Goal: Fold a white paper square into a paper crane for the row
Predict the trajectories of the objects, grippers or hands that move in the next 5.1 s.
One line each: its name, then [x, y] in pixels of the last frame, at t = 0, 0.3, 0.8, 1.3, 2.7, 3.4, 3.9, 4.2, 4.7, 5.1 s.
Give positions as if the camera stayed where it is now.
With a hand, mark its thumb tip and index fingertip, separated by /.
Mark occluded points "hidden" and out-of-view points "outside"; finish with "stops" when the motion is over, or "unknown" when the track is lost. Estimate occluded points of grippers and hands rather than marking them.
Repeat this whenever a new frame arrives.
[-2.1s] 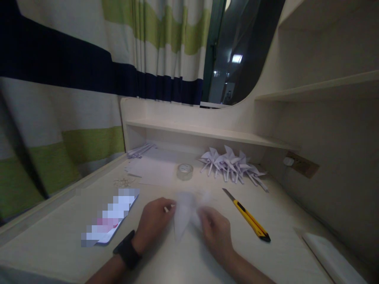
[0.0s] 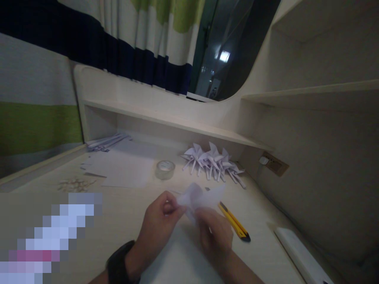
left hand: [184, 206]/[175, 212] [184, 206]/[175, 212] [181, 207]/[176, 212] [181, 209]/[177, 214] [182, 209]/[183, 215] [185, 213]/[186, 213] [184, 213]/[187, 209] [183, 213]/[188, 209] [183, 209]/[186, 205] [182, 209]/[185, 204]
right hand: [202, 218]/[196, 215] [202, 216]/[195, 213] [200, 221]/[192, 213] [198, 226]/[190, 217] [201, 222]/[194, 215] [201, 219]/[193, 216] [201, 220]/[193, 213] [199, 223]/[192, 214] [198, 221]/[190, 214] [196, 222]/[189, 216]

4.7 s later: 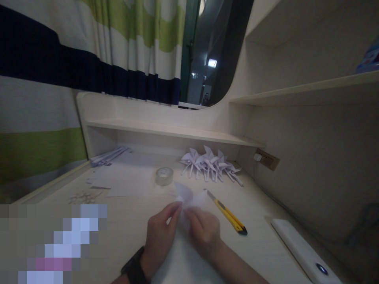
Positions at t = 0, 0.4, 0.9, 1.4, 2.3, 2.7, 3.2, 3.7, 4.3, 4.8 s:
left hand: [180, 209]/[183, 205] [179, 209]/[182, 204] [178, 207]/[180, 204] [178, 209]/[180, 207] [177, 210]/[175, 203] [178, 209]/[176, 203] [178, 209]/[172, 204] stops
right hand: [193, 217]/[186, 212] [191, 219]/[185, 214] [188, 221]/[183, 216] [188, 220]/[183, 217] [187, 221]/[183, 218] [186, 222]/[183, 220] [186, 223]/[182, 219] [186, 224]/[182, 219] [186, 223]/[182, 219] [188, 221]/[183, 219]

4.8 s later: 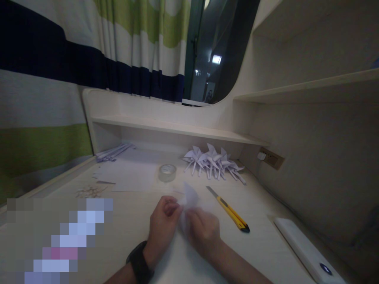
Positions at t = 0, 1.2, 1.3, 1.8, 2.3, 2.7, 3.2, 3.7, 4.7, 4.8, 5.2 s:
right hand: [192, 217]/[187, 215] [187, 209]/[189, 211] [187, 211]/[187, 210] [191, 212]/[189, 211] [193, 211]/[190, 207] [191, 214]/[188, 211] [191, 216]/[188, 213] [189, 214]/[189, 215] [191, 208]/[189, 209] [188, 206]/[187, 210] [196, 201]/[197, 203]

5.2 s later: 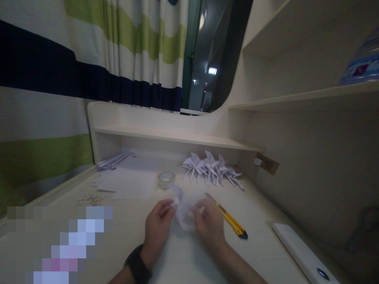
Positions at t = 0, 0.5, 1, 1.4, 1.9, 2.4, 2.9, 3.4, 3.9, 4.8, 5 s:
left hand: [176, 206]/[174, 204] [179, 209]/[176, 206] [183, 212]/[177, 213] [186, 213]/[181, 213] [178, 222]/[178, 217] [183, 210]/[186, 208] [180, 207]/[183, 210] [182, 208]/[185, 213] [180, 218]/[185, 209] [179, 217]/[184, 200] [179, 215]/[182, 197]
right hand: [194, 208]/[194, 210] [189, 210]/[192, 209] [184, 211]/[192, 208] [186, 211]/[193, 207] [191, 209]/[196, 206] [189, 212]/[193, 211] [196, 211]/[190, 208] [189, 217]/[186, 214] [192, 211]/[190, 213] [192, 210]/[191, 215] [193, 206]/[192, 212]

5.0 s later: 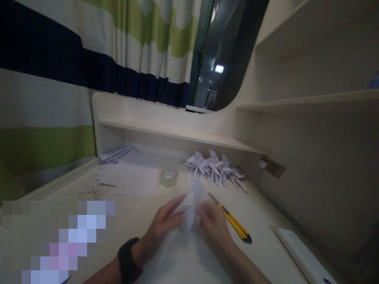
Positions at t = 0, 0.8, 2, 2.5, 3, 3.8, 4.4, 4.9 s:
white paper pinwheel: [190, 206] [192, 206] [191, 206] [192, 209] [192, 212] [190, 214] [189, 217] [184, 213]
left hand: [185, 215]/[187, 196] [186, 208]/[190, 203] [184, 209]/[191, 207] [186, 218]/[192, 206] [183, 216]/[190, 211] [179, 214]/[188, 216] [182, 214]/[185, 219] [185, 214]/[185, 225]
right hand: [198, 207]/[197, 213] [200, 209]/[200, 216] [200, 210]/[199, 218] [200, 214]/[198, 220] [198, 212]/[197, 220] [195, 213]/[197, 223] [196, 218]/[196, 226] [196, 219]/[193, 224]

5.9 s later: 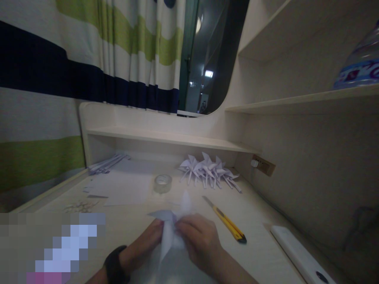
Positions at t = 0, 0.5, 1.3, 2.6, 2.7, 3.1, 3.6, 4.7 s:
white paper pinwheel: [173, 223] [177, 217] [215, 200] [209, 207] [206, 209] [204, 212] [202, 213] [192, 220]
rolled white paper stick: [176, 204] [177, 204] [178, 203] [160, 219] [159, 223] [157, 228] [161, 226] [168, 238]
left hand: [177, 219]/[180, 236] [178, 216]/[176, 232] [165, 202]/[168, 199] [174, 207]/[172, 201] [174, 208]/[173, 201] [174, 205]/[176, 201] [175, 205]/[177, 199] [183, 212]/[187, 208]
right hand: [186, 231]/[176, 228] [188, 225]/[180, 223] [214, 195]/[215, 197] [207, 203]/[204, 201] [204, 205]/[202, 203] [204, 204]/[200, 203] [203, 205]/[200, 207] [198, 213]/[194, 213]

